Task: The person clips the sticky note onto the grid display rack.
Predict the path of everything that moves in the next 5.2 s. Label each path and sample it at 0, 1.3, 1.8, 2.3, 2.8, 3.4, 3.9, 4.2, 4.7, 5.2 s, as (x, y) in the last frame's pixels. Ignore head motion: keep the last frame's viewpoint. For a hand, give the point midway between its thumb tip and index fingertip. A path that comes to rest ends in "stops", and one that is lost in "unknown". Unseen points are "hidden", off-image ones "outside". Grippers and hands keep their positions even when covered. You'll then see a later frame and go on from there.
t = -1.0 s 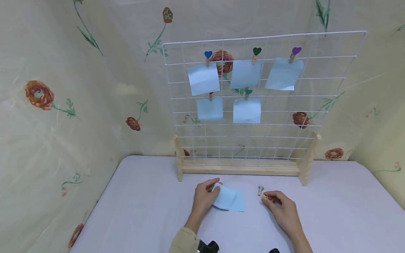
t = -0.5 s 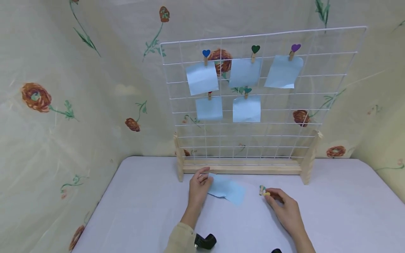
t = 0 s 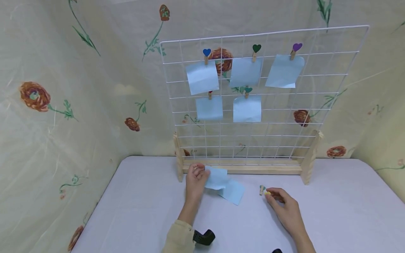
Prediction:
light blue sticky note: (216, 178) (217, 163) (214, 152) (212, 146) (210, 142) (210, 139) (210, 137) stops
wooden clip with yellow heart: (267, 193) (267, 193) (266, 193) (267, 193) (266, 193) (267, 193) (268, 193) (266, 192) (262, 189) (256, 178)
left hand: (214, 166) (215, 155) (213, 150) (209, 146) (208, 144) (208, 141) stops
right hand: (269, 187) (270, 186) (269, 187) (270, 187) (270, 187) (271, 187) (273, 186) (271, 185) (267, 183) (262, 173)

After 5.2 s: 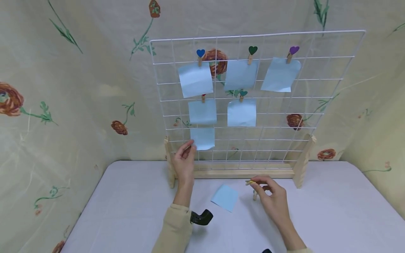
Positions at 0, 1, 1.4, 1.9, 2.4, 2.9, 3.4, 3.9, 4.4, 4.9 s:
wooden clip with yellow heart: (250, 183) (232, 154) (223, 147) (218, 139) (216, 135) (214, 131) (213, 127) (212, 126) (210, 126) (208, 126)
right hand: (256, 178) (237, 153) (229, 146) (224, 138) (222, 133) (220, 130) (218, 126) (217, 125) (215, 125) (213, 125)

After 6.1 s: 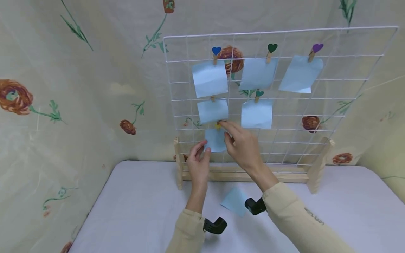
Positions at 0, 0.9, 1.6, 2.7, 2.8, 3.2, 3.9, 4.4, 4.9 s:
left hand: (215, 143) (216, 146) (217, 147) (214, 158) (215, 162) (220, 178) (231, 184) (234, 191) (234, 190)
right hand: (229, 128) (254, 170) (275, 184) (281, 193) (280, 192) stops

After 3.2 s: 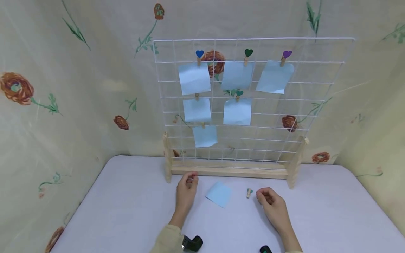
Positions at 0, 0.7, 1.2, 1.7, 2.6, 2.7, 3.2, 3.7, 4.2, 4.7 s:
left hand: (206, 172) (217, 178) (220, 185) (219, 184) (220, 187) (219, 185) (222, 188) (223, 188) (223, 187) (220, 184)

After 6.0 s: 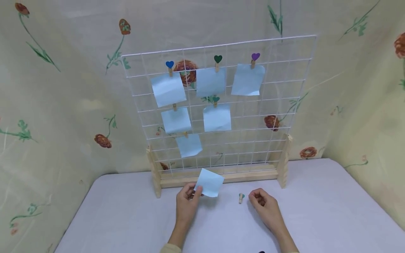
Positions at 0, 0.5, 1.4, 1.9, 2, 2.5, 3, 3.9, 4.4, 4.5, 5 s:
light blue sticky note: (209, 183) (213, 177) (218, 166) (218, 165) (219, 165) (221, 162) (223, 161) (224, 158) stops
left hand: (209, 182) (213, 178) (219, 170) (219, 168) (219, 168) (222, 166) (224, 164) stops
right hand: (254, 191) (255, 190) (257, 189) (256, 189) (255, 190) (251, 189) (243, 195) (245, 193) (252, 189) stops

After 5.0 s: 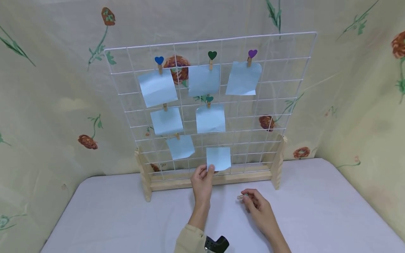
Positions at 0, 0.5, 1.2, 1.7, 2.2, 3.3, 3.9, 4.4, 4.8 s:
light blue sticky note: (218, 159) (218, 156) (220, 152) (221, 151) (221, 149) (224, 144) (229, 142) (235, 138) (241, 135)
wooden clip with teal heart: (241, 197) (241, 196) (248, 193) (246, 194) (248, 193) (253, 160) (255, 147) (256, 140) (259, 130)
left hand: (219, 163) (218, 161) (220, 156) (221, 155) (222, 153) (223, 149) (227, 146) (232, 143) (237, 140)
right hand: (247, 189) (248, 188) (254, 185) (252, 185) (253, 185) (259, 156) (261, 144) (262, 137) (264, 128)

